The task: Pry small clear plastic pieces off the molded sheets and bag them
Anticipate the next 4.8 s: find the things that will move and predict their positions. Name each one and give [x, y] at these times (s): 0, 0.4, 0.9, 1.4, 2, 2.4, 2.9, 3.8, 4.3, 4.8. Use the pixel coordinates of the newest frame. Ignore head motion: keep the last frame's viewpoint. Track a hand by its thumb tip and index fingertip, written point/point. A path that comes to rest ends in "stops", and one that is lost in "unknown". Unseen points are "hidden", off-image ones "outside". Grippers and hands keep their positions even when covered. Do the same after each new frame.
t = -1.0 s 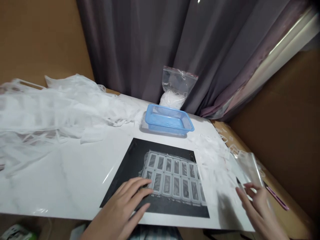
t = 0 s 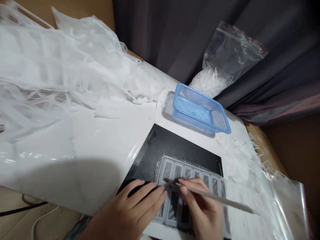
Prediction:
long white-handled prying tool: [213, 197] [200, 193] [180, 210] [196, 203] [220, 202] [215, 202] [216, 202] [238, 197] [249, 194] [227, 202]
small clear plastic piece: hidden hidden [167, 169] [176, 177] [193, 156] stops
small clear plastic piece: hidden hidden hidden hidden [176, 172] [176, 172] [176, 172] [206, 165] [219, 161] [207, 160]
left hand: [159, 221]/[166, 198] [152, 215]/[164, 198] [153, 213]/[163, 199] [158, 218]/[165, 198] [157, 214]/[169, 198] [157, 210]/[171, 199] [157, 213]/[171, 199] [156, 212]/[171, 198] [155, 212]/[171, 199] [158, 214]/[171, 199]
right hand: [183, 188]/[179, 186] [176, 188]/[171, 188] [172, 200]/[164, 190] [185, 185]/[183, 169] [190, 189]/[185, 186] [187, 191]/[181, 189] [188, 192]/[181, 189] unknown

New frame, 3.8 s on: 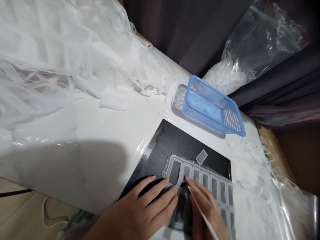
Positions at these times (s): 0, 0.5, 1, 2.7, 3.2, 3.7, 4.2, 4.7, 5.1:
long white-handled prying tool: [254, 209] [267, 207] [242, 214] [192, 238] [187, 238] [180, 235] [265, 232] outside outside
clear molded plastic grid sheet: [201, 193] [199, 196] [199, 196] [199, 196] [199, 196] [198, 198] [193, 194] [200, 202] [200, 202]
small clear plastic piece: [217, 169] [232, 166] [217, 162] stops
left hand: [163, 214]/[177, 201] [162, 214]/[178, 201] [164, 216]/[178, 201] outside/[154, 238] outside/[155, 236] outside [155, 234]/[150, 234] [159, 237]/[174, 237] [154, 228]/[172, 235]

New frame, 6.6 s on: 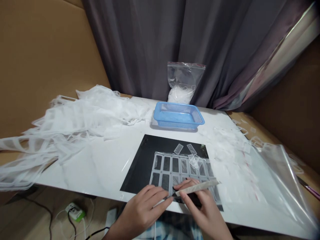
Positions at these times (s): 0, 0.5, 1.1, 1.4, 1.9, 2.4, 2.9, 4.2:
long white-handled prying tool: [198, 187] [197, 203] [242, 197] [216, 196] [214, 195] [213, 219] [260, 207] [210, 175]
left hand: [164, 203]/[173, 199] [163, 203]/[172, 200] [162, 201]/[172, 198] [168, 200]/[181, 200] [170, 201]/[181, 199] [170, 200]/[181, 199] [170, 200]/[181, 199] [181, 194]/[182, 173]
right hand: [183, 196]/[178, 191] [183, 200]/[175, 193] [213, 184]/[210, 178] [196, 198]/[193, 198] [196, 198]/[191, 198] [198, 204]/[188, 195] [231, 184]/[232, 174] [192, 175]/[186, 172]

